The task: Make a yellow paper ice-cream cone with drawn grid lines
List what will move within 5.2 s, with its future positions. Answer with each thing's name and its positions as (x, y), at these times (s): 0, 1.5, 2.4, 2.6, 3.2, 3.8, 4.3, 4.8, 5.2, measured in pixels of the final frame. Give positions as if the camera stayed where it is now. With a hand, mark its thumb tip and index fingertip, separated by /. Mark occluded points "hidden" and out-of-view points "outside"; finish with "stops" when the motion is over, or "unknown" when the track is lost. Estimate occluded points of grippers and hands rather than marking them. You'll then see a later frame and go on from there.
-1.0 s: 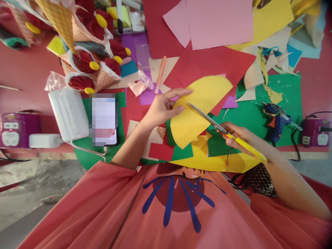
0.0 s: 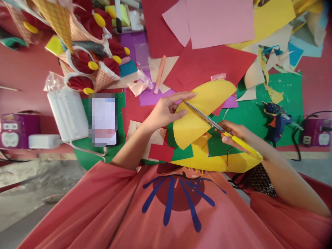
yellow-handled scissors: (223, 131) (225, 84) (228, 81) stops
orange marker pen: (160, 74) (160, 74) (164, 72) (194, 90) (207, 107) (221, 94) (222, 95) (216, 107) (218, 103)
yellow paper quarter circle: (189, 127) (183, 116) (185, 110) (185, 110) (185, 110) (185, 110) (188, 114) (184, 121) (185, 121)
yellow paper quarter circle: (214, 95) (191, 78) stops
left hand: (188, 112)/(195, 96) (183, 99)/(181, 78) (159, 86)/(165, 82) (183, 100)/(183, 96) (190, 109)/(191, 108) (173, 90)/(178, 82) (188, 119)/(195, 108) (184, 123)/(191, 117) (184, 122)/(191, 115)
right hand: (217, 139)/(214, 133) (219, 91)/(215, 87) (200, 102)/(196, 105) (202, 98)/(197, 101) (197, 107)/(193, 105) (219, 89)/(208, 91) (212, 89)/(208, 90) (204, 101)/(200, 103) (208, 95)/(202, 104)

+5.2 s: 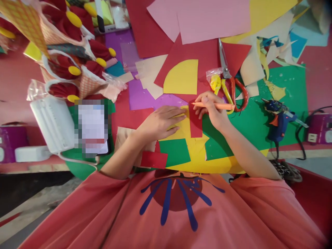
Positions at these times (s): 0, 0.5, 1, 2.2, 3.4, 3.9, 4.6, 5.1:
orange marker pen: (213, 106) (209, 106) (208, 106) (208, 111) (205, 108) (207, 109) stops
left hand: (179, 126)/(186, 118) (178, 125)/(187, 116) (179, 125)/(187, 116) (177, 122)/(186, 112) stops
right hand: (201, 96)/(197, 105) (194, 99)/(199, 109) (193, 101)/(198, 110) (198, 106)/(192, 105) (193, 104)/(192, 109) (193, 106)/(194, 113) (192, 108)/(195, 116) (195, 107)/(195, 113)

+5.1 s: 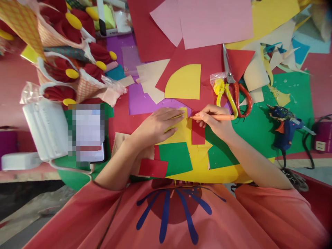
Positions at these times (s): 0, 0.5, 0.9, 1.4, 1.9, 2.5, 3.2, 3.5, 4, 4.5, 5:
orange marker pen: (212, 118) (209, 118) (211, 117) (213, 119) (210, 119) (210, 121) (210, 123) (209, 125) (209, 125) (209, 127) (213, 125)
right hand: (198, 113)/(198, 119) (196, 113)/(196, 119) (198, 113)/(198, 118) (198, 115)/(198, 122) (196, 115)/(197, 121) (196, 119)/(198, 125) (195, 120)/(197, 126) (195, 123)/(199, 129) (195, 124)/(199, 131) stops

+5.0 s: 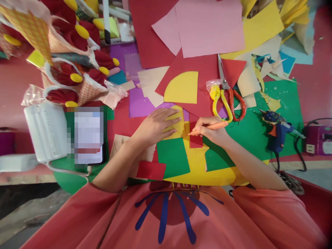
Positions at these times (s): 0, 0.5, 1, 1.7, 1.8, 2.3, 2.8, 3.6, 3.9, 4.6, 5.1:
orange marker pen: (209, 128) (209, 119) (206, 119) (206, 120) (205, 118) (209, 119) (206, 120) stops
yellow paper quarter circle: (176, 125) (177, 136) (177, 136) (177, 136) (177, 135) (177, 135) (177, 136) (177, 136) (176, 133) (177, 130) (177, 130)
left hand: (176, 128)/(180, 120) (178, 134)/(184, 128) (179, 133)/(183, 128) (178, 133)/(183, 128) (178, 133)/(183, 128) (178, 133)/(184, 128) (178, 133)/(183, 127) (177, 133)/(183, 126) (177, 131)/(183, 123) (177, 130)/(183, 120) (177, 132)/(183, 120)
right hand: (195, 128)/(197, 134) (196, 115)/(195, 116) (193, 116)/(192, 119) (193, 116)/(193, 121) (193, 115)/(193, 119) (196, 115)/(195, 121) (194, 117)/(193, 121) (195, 118)/(195, 123) (194, 119)/(193, 122) (194, 118)/(193, 121) (192, 120)/(195, 126)

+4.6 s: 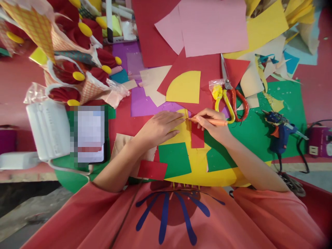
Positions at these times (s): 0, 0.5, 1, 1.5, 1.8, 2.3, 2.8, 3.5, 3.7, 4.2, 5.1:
orange marker pen: (208, 121) (209, 123) (209, 123) (208, 126) (210, 126) (208, 127) (208, 128) (207, 131) (207, 131) (221, 114) (212, 116)
right hand: (196, 118)/(194, 121) (194, 120)/(197, 126) (195, 119)/(196, 125) (194, 123)/(198, 130) (197, 121)/(198, 128) (195, 124)/(198, 131) (195, 124)/(199, 132) (194, 130)/(201, 136) (193, 131)/(201, 138) (217, 103)/(203, 106) (197, 112)/(196, 114)

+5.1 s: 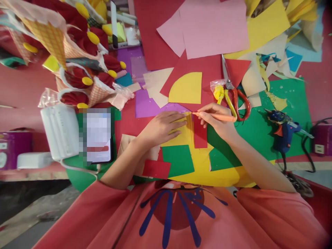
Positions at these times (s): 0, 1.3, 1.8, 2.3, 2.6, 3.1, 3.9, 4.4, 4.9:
orange marker pen: (214, 116) (206, 113) (208, 112) (213, 118) (210, 120) (210, 121) (214, 120) (209, 126) (212, 128)
right hand: (199, 112)/(198, 115) (190, 109)/(192, 115) (191, 113)/(196, 120) (201, 113)/(196, 118) (197, 117)/(195, 122) (196, 119)/(198, 125) (203, 114)/(198, 119) (195, 126)/(197, 127) (197, 129)/(199, 130)

